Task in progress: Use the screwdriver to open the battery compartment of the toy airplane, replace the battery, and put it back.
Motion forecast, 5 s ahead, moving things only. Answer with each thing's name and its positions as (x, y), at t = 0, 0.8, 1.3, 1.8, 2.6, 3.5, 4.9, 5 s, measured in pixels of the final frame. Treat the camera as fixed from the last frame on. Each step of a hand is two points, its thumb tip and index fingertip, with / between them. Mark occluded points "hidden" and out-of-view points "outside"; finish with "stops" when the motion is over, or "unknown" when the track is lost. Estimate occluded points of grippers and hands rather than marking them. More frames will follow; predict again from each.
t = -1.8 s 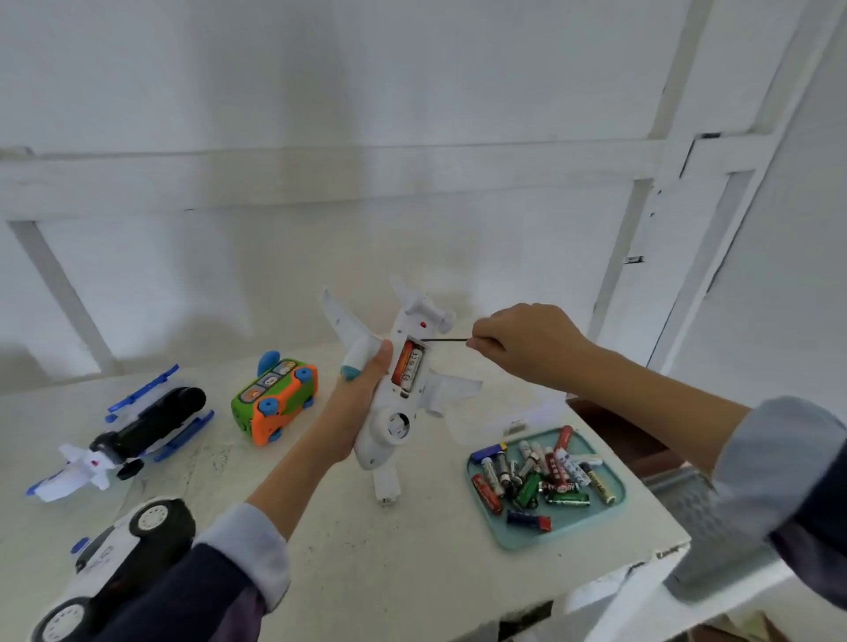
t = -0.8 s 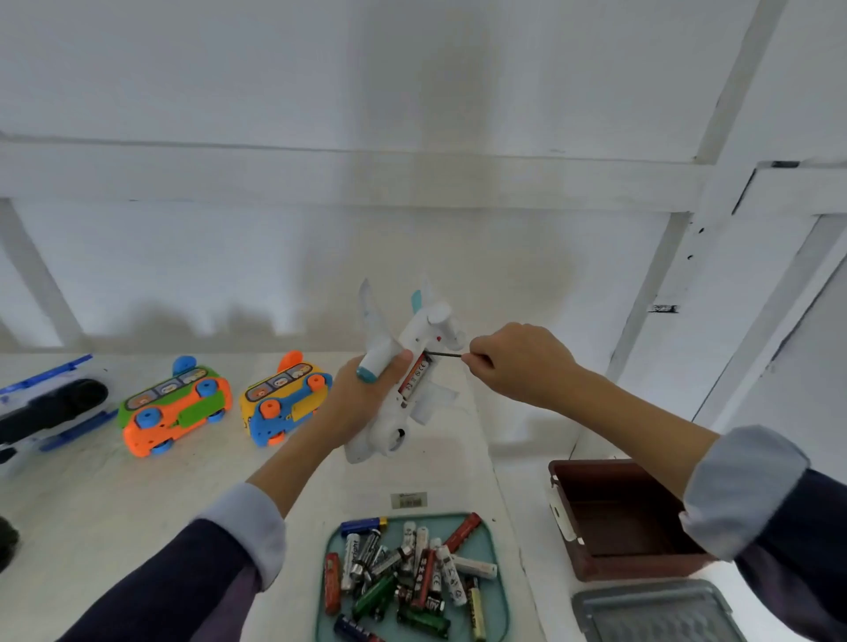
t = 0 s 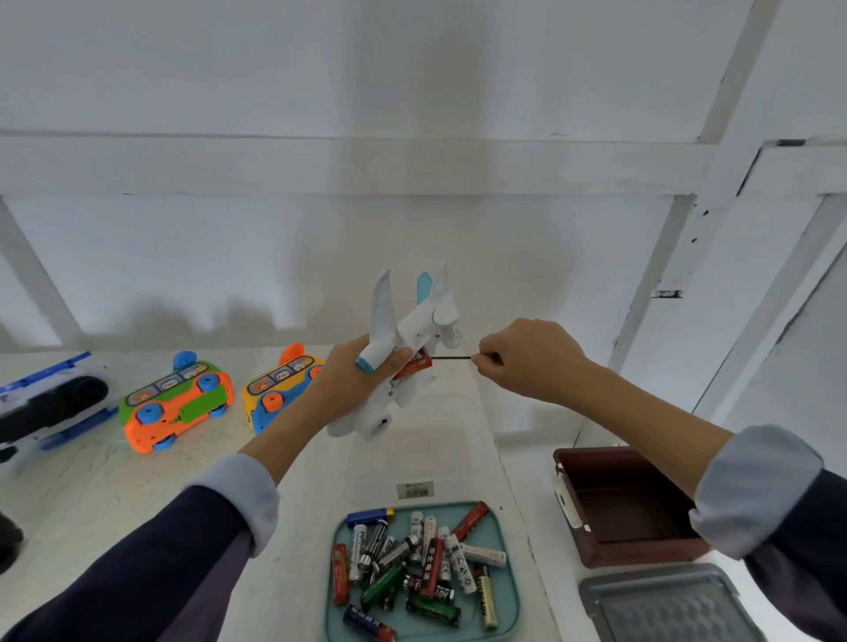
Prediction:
white toy airplane: (401, 364) (398, 355) (413, 356) (409, 360) (423, 363) (429, 351) (413, 352) (414, 353)
red-handled screwdriver: (472, 357) (465, 335) (469, 337) (468, 349) (479, 378) (472, 376) (476, 344) (476, 347)
orange-red battery: (414, 367) (352, 458) stops
black and white battery: (408, 365) (408, 346) (424, 352) (417, 367) hidden (445, 430) hidden hidden
blue battery: hidden (400, 339) hidden hidden hidden hidden (418, 344) (419, 347)
left hand: (405, 345)/(397, 355) (394, 317)/(403, 335) (416, 326)/(411, 348) (411, 339)/(400, 360) (434, 369)/(425, 360) (439, 355)/(429, 352) (411, 324)/(409, 345) (412, 329)/(407, 349)
right hand: (481, 346)/(515, 362) (472, 320)/(504, 346) (482, 325)/(507, 348) (478, 333)/(508, 354) (482, 359)/(515, 376) (474, 361)/(506, 381) (487, 328)/(509, 339) (487, 331)/(510, 342)

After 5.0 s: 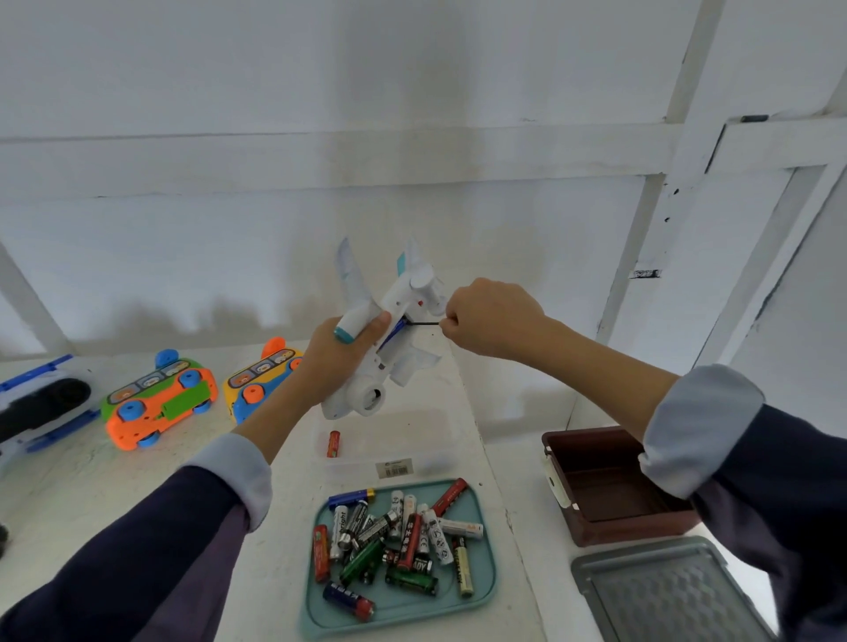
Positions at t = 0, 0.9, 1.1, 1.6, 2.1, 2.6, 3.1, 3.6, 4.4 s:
white toy airplane: (388, 336) (380, 337) (384, 334) (381, 322) (226, 338) (141, 417) (145, 448) (253, 419) (270, 407)
red-handled screwdriver: (441, 323) (433, 322) (431, 324) (433, 369) (338, 385) (251, 513) (245, 547) (252, 537) (252, 537)
blue battery: (393, 331) (389, 339) (391, 342) (394, 451) hidden hidden hidden hidden hidden
dark red battery: (412, 540) (412, 540) (412, 540) (412, 540) (412, 540) (412, 540) (412, 540) (412, 526) (354, 432)
left hand: (385, 313)/(382, 333) (383, 312)/(372, 339) (388, 316)/(377, 336) (391, 322)/(379, 327) (197, 309)/(220, 316) (105, 380)/(155, 404) (100, 416)/(168, 438) (223, 387)/(274, 407) (257, 368)/(292, 395)
right hand: (457, 310)/(477, 319) (447, 309)/(468, 327) (444, 315)/(461, 332) (435, 360)/(461, 373) (355, 390)/(342, 384) (259, 510)/(265, 512) (232, 518)/(266, 527) (378, 546)/(390, 494) (320, 466)/(337, 425)

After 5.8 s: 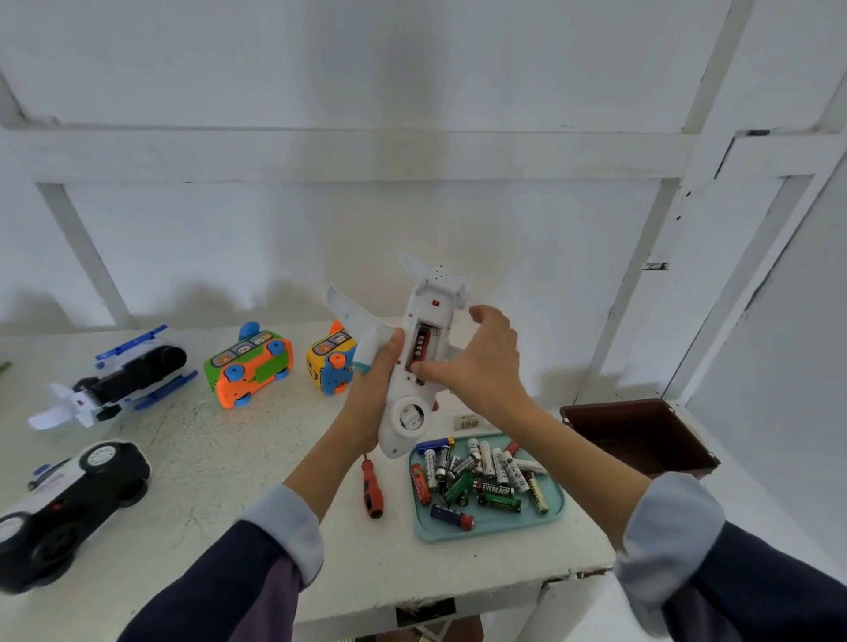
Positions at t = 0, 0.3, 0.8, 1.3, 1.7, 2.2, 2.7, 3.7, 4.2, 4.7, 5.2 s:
white toy airplane: (421, 357) (423, 358) (434, 366) (400, 351) (413, 356) (414, 352) (423, 351) (435, 357) (447, 362) (448, 364) (458, 375)
dark red battery: (421, 345) (423, 347) (434, 356) (400, 340) (413, 347) (412, 343) (423, 343) (434, 350) (444, 354) (444, 352) (454, 364)
white battery: (513, 471) (513, 471) (513, 471) (513, 471) (517, 474) (469, 348) (436, 354) (443, 360) (455, 362) (455, 357) (465, 368)
left hand: (403, 336)/(430, 347) (405, 337)/(430, 351) (422, 339)/(439, 349) (383, 323)/(402, 340) (397, 329)/(418, 343) (397, 326)/(417, 335) (415, 321)/(421, 334) (424, 336)/(433, 342) (433, 339)/(447, 347) (436, 335)/(446, 345) (444, 348)/(454, 358)
right hand: (412, 361)/(467, 307) (411, 368)/(432, 345) (425, 366)/(434, 352) (496, 440)/(506, 436) (496, 455)/(519, 462) (474, 328)/(479, 325) (435, 360)/(424, 349) (440, 368)/(438, 356) (443, 380)/(451, 348) (488, 372)/(488, 353) (514, 475)/(539, 462)

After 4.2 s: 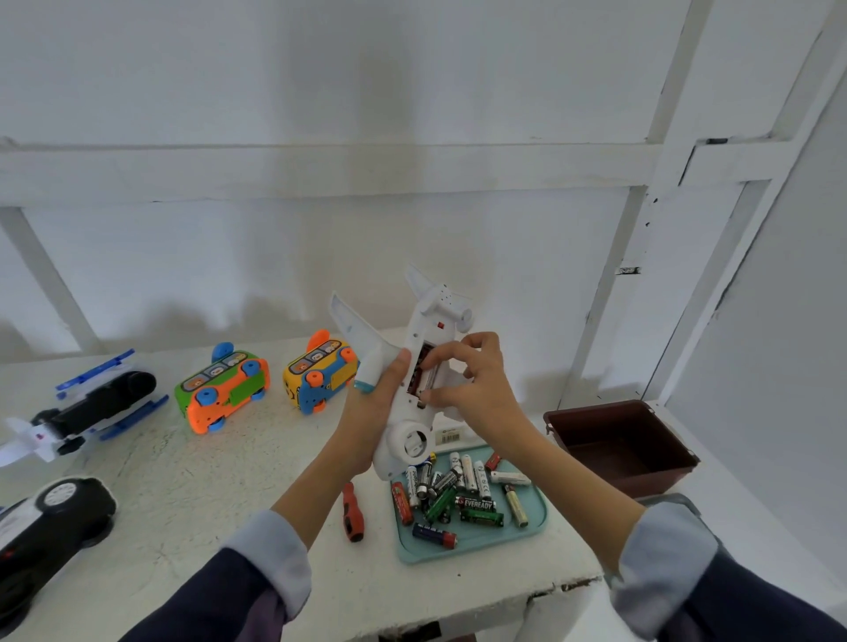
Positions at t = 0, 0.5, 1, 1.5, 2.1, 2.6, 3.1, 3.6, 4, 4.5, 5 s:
white toy airplane: (422, 377) (424, 379) (435, 390) (427, 384) (425, 382) (424, 383) (432, 379) (426, 370) (436, 377) (444, 381) (263, 401)
white battery: (430, 377) (432, 373) (444, 384) (435, 379) (434, 388) (431, 389) (437, 389) (432, 374) (443, 383) (454, 387) (264, 397)
pale gold battery: (515, 506) (515, 506) (520, 510) (501, 446) (428, 366) (422, 373) (426, 372) (420, 364) (432, 373) (445, 379) (248, 396)
left hand: (407, 355)/(422, 362) (410, 351)/(422, 360) (419, 363)/(431, 372) (412, 357)/(424, 367) (406, 359)/(430, 366) (407, 357)/(432, 365) (416, 353)/(436, 351) (413, 341)/(432, 357) (422, 352)/(443, 362) (434, 353)/(448, 361) (235, 370)/(265, 381)
right hand: (419, 396)/(425, 364) (463, 386)/(462, 367) (495, 488)/(520, 473) (489, 452)/(487, 437) (424, 355)/(435, 343) (418, 356)/(433, 354) (427, 349)/(444, 361) (430, 346)/(476, 307) (435, 358)/(465, 317) (431, 350)/(468, 316) (377, 404)/(376, 398)

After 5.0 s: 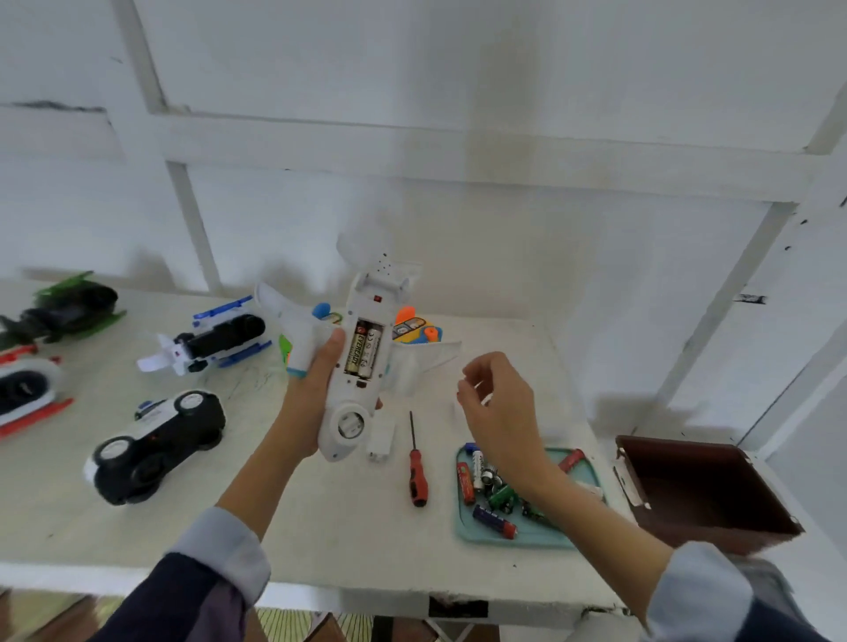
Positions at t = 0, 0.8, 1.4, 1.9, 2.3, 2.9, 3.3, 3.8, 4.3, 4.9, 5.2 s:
white toy airplane: (361, 357) (295, 353) (299, 329) (321, 340) (325, 341) (327, 343) (316, 343) (324, 348) (338, 354) (327, 345) (334, 349)
white battery cover: (381, 438) (366, 439) (339, 380) (305, 331) (305, 332) (310, 332) (314, 337) (318, 344) (330, 348) (323, 337) (329, 337)
white battery: (369, 352) (303, 348) (306, 324) hidden hidden hidden hidden hidden hidden hidden hidden
pale gold battery: (357, 348) (294, 344) (295, 321) (314, 334) (318, 337) (320, 338) hidden hidden hidden hidden hidden
left hand: (346, 324)/(364, 341) (272, 329)/(311, 338) (277, 308)/(316, 321) (299, 315)/(329, 317) (294, 313)/(320, 313) (303, 316)/(325, 313) (310, 327)/(315, 316) (322, 349)/(340, 338) (333, 347)/(350, 345) (328, 340)/(345, 334) (340, 344)/(349, 340)
right hand: (463, 381)/(464, 376) (366, 431)/(387, 418) (349, 367)/(353, 396) (318, 325)/(313, 343) (319, 324)/(314, 340) (323, 325)/(318, 342) (328, 329)/(329, 354) (321, 344)/(339, 356) (332, 348)/(348, 357) (323, 364)/(333, 352) (332, 367)/(336, 360)

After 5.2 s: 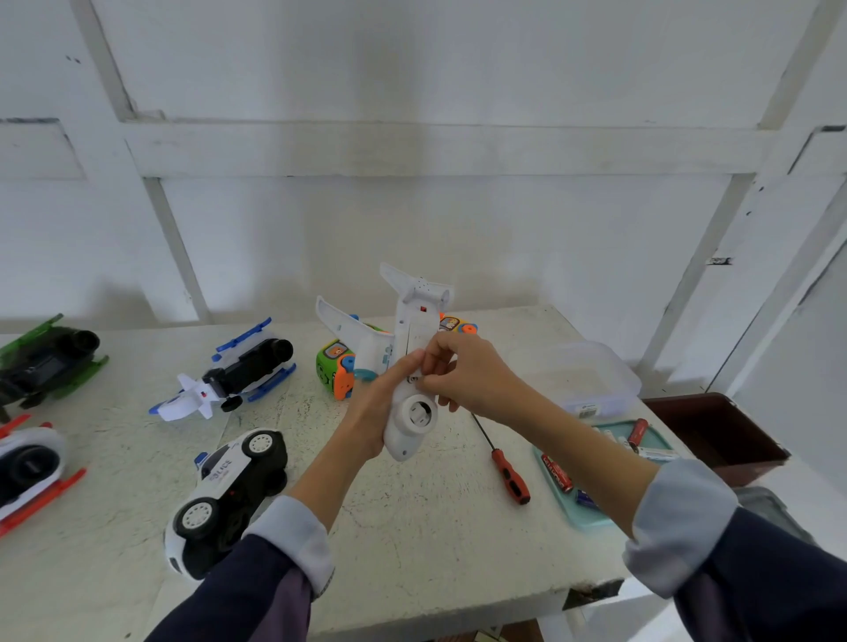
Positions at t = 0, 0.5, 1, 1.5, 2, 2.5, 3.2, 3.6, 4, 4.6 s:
white toy airplane: (413, 360) (416, 362) (393, 342) (394, 348) (388, 339) (394, 342) (398, 339) (398, 342) (383, 340) (369, 345)
red-handled screwdriver: (499, 458) (499, 458) (499, 458) (492, 458) (491, 361) (464, 375) (466, 374) (470, 376) (463, 356) (445, 355)
white battery cover: (418, 348) (422, 350) (397, 336) (398, 343) (393, 334) (401, 338) (406, 335) (408, 339) (395, 335) (380, 340)
left hand: (419, 355)/(426, 348) (419, 357)/(428, 355) (393, 338)/(397, 334) (395, 345)/(397, 337) (391, 336)/(388, 328) (398, 340)/(400, 329) (404, 340)/(404, 328) (413, 338)/(402, 336) (396, 313)/(388, 333) (377, 323)/(375, 340)
right hand: (420, 380)/(428, 371) (418, 384)/(432, 373) (477, 387)/(477, 396) (482, 462)/(507, 453) (497, 362)/(482, 371) (455, 368)/(464, 386) (456, 365)/(473, 386) (449, 370)/(460, 358) (462, 334)/(459, 329) (457, 340)/(469, 326)

